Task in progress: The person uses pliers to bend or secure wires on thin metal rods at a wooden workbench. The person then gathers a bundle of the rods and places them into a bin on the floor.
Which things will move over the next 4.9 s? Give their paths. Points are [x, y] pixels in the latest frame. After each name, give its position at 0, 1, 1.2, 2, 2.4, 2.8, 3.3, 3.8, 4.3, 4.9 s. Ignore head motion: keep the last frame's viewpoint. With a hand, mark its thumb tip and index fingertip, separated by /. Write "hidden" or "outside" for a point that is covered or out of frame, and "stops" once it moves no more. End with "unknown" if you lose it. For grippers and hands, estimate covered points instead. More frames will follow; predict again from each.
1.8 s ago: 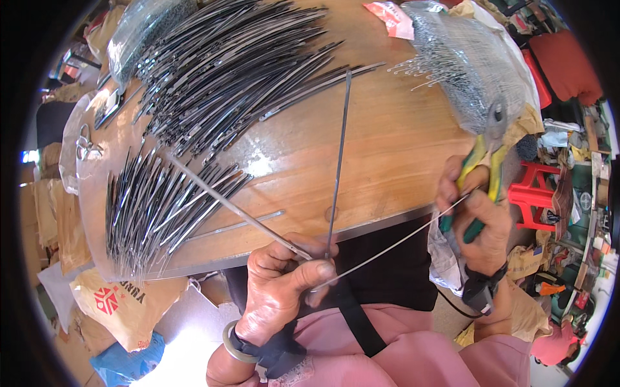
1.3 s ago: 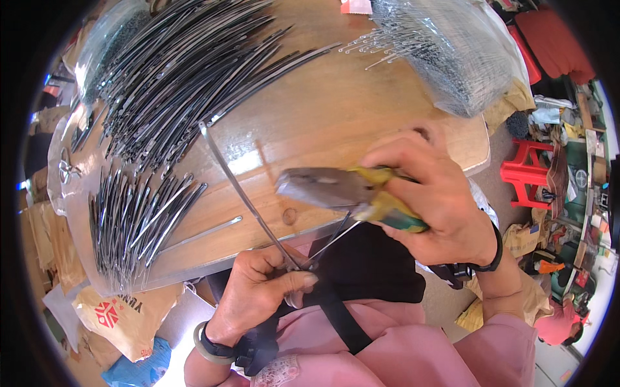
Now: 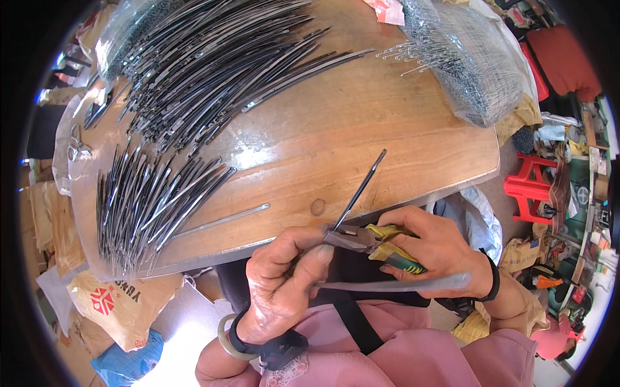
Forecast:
yellow and green pliers: [375, 244] [410, 65] hidden [486, 160] [489, 141] [496, 145] [474, 172] [345, 225] [378, 263] [374, 247]
hinged metal rod: [339, 227] [218, 219] stops
hinged metal rod: hidden hidden hidden [191, 151] [281, 214] [288, 214] [293, 220] [324, 239] [312, 239] [334, 236]
thin silver wire: hidden hidden [557, 109] [476, 242] [431, 284] [388, 220] [376, 238] [336, 270] hidden hidden
left hand: [324, 248]/[330, 239] [204, 170]/[203, 160] [223, 122]/[223, 110] [194, 222]/[200, 202] [308, 264]/[309, 241] [329, 255]/[320, 246] [323, 270]/[313, 270] [321, 286]/[325, 266] [327, 256]/[341, 256] [326, 253]/[316, 251]
right hand: [393, 269]/[385, 242] [446, 100]/[449, 80] [548, 124]/[558, 112] [497, 191]/[485, 192] [498, 189]/[486, 185] [454, 200]/[456, 183] [433, 221]/[441, 200] [390, 238]/[379, 222] [387, 249]/[383, 230] [387, 280]/[382, 249]

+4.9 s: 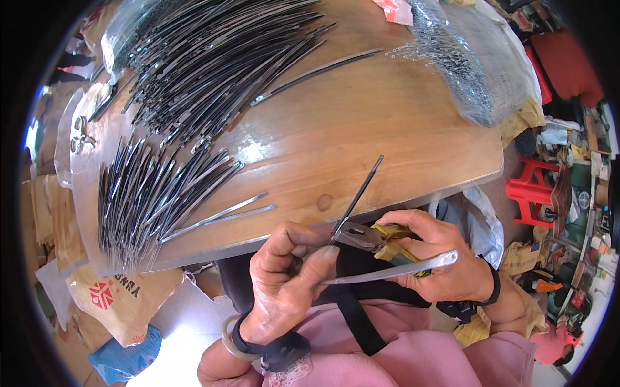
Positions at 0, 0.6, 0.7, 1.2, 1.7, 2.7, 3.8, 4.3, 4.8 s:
yellow and green pliers: [380, 243] [402, 174] [435, 84] [484, 90] [491, 93] [511, 137] [343, 214] [337, 248] [385, 235]
hinged metal rod: [339, 232] [201, 254] [178, 223] hidden hidden hidden [216, 188] stops
hinged metal rod: [315, 72] [315, 72] [315, 72] [315, 72] [325, 68] [237, 216] [314, 227] [318, 220] [324, 232]
thin silver wire: hidden hidden hidden hidden hidden [422, 175] [343, 254] [330, 289] hidden
left hand: [332, 248]/[322, 246] [202, 239]/[192, 240] [171, 230]/[164, 228] [266, 108]/[267, 95] [264, 115]/[260, 110] [260, 275]/[266, 219] [330, 278]/[329, 276] [343, 271]/[351, 258] [317, 250]/[324, 245]
right hand: [392, 276]/[388, 246] [406, 196]/[402, 162] [442, 129]/[439, 101] [478, 115]/[490, 98] [494, 125]/[505, 111] [491, 166]/[486, 158] [397, 233]/[385, 214] [394, 255]/[381, 237] [389, 270]/[395, 242]

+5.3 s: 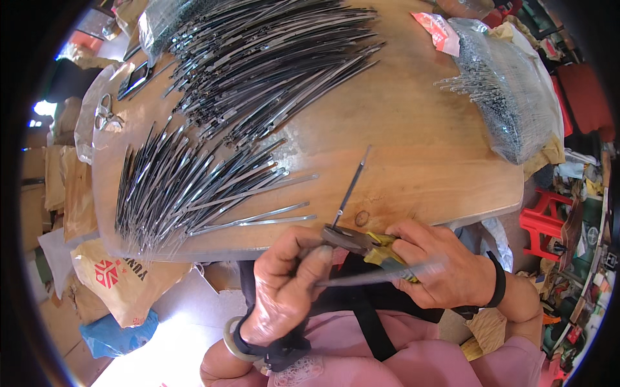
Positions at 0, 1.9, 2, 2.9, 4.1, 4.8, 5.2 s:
yellow and green pliers: [371, 249] [474, 93] [464, 88] hidden [513, 186] [503, 180] [397, 214]
hinged metal rod: hidden [318, 203] [322, 207] [338, 227] [324, 222] [305, 220] [337, 233]
thin silver wire: hidden hidden hidden hidden hidden [414, 231] [372, 252]
left hand: [326, 252]/[335, 244] [284, 242]/[283, 241] [291, 248]/[292, 245] [304, 255]/[312, 249] [350, 255]/[344, 248] [337, 258]/[331, 248] [343, 279]/[342, 276]
right hand: [390, 284]/[395, 254] [493, 116]/[494, 101] [492, 112]/[490, 96] [583, 191]/[589, 171] [524, 208]/[509, 197] [483, 213]/[480, 195] [421, 234]/[420, 212]

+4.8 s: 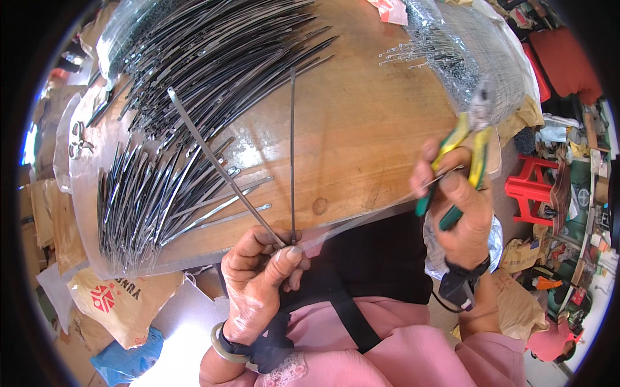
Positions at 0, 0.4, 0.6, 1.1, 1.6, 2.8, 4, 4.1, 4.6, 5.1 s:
yellow and green pliers: [465, 145] [343, 194] [312, 205] [306, 240] [378, 226] [334, 239] [414, 159] stops
bundle of wired metal rods: [150, 203] [150, 203] [150, 203] [150, 203] [150, 203] [150, 203] [150, 203] [150, 199] [139, 221] [156, 224]
hinged metal rod: [262, 215] [299, 224] [297, 228] [288, 218] [311, 227] [299, 218] hidden hidden hidden hidden
thin silver wire: [373, 213] [334, 239] [324, 245] [302, 292] hidden hidden hidden hidden hidden hidden
left hand: [298, 250]/[292, 240] [312, 270]/[310, 267] [309, 275]/[306, 273] [322, 261]/[319, 255] [306, 246]/[310, 244] [288, 246]/[291, 244] [189, 244]/[164, 221] [209, 261]/[182, 236] [178, 232]/[164, 216] [177, 253]/[159, 234]
right hand: [449, 185]/[444, 166] [384, 215]/[376, 192] [375, 219]/[357, 199] [370, 241]/[346, 228] [383, 252]/[381, 228] [359, 259]/[346, 235] [66, 99]/[108, 69] [97, 150]/[94, 99] [87, 233]/[81, 192] [130, 259]/[124, 227]

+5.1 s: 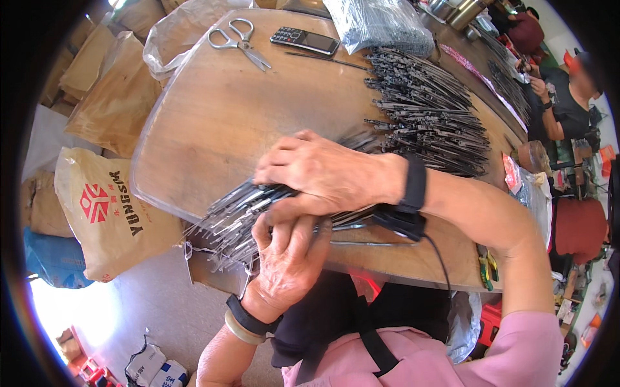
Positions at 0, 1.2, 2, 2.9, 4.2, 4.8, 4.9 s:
bundle of wired metal rods: [281, 201] [301, 257] [294, 187] [309, 190] [367, 299] [366, 297] [362, 296]
left hand: [317, 250]/[323, 224] [302, 302]/[278, 285] [372, 225]/[317, 154] [383, 226]/[364, 188] [392, 333]/[395, 299] [386, 323]/[389, 296] [384, 323]/[386, 296]
right hand: [276, 226]/[265, 180] [303, 322]/[284, 302] [334, 235]/[357, 152] [335, 278]/[363, 178] [406, 277]/[413, 248] [398, 325]/[407, 315] [394, 327]/[403, 318]

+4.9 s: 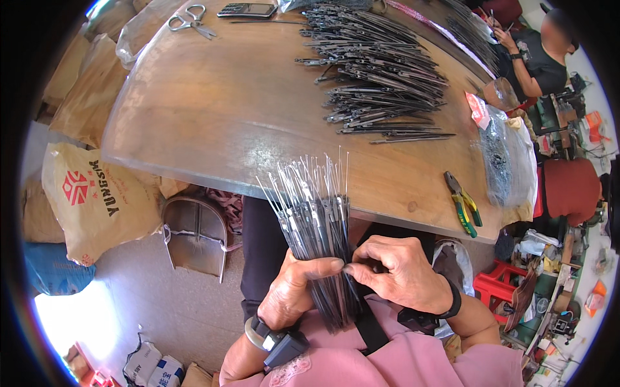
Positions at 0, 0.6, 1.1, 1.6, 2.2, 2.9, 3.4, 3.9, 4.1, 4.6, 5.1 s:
bundle of wired metal rods: [318, 242] [319, 245] [319, 245] [335, 248] [335, 249] [344, 247] [340, 250] [320, 239] [312, 234] [327, 244] [321, 243]
metal rod with wire tip: hidden hidden hidden hidden hidden [329, 197] [338, 154] [442, 107] [412, 261] [356, 230] [349, 213]
left hand: [338, 266]/[341, 237] [340, 266]/[340, 238] [347, 271]/[344, 241] [362, 281]/[359, 253] [363, 282]/[362, 251] [365, 284]/[366, 245] [354, 294]/[366, 245] [341, 271]/[352, 240] [331, 265]/[345, 231] [341, 270]/[353, 240] [338, 272]/[353, 242]
right hand: [352, 271]/[363, 261] [355, 265]/[362, 259] [358, 274]/[360, 266] [336, 157]/[337, 153] [331, 164]/[337, 156] [334, 167]/[341, 168] [329, 61]/[323, 78] [520, 7]/[511, 16] [418, 111]/[410, 136] [353, 126]/[345, 140] [356, 152]/[357, 145]

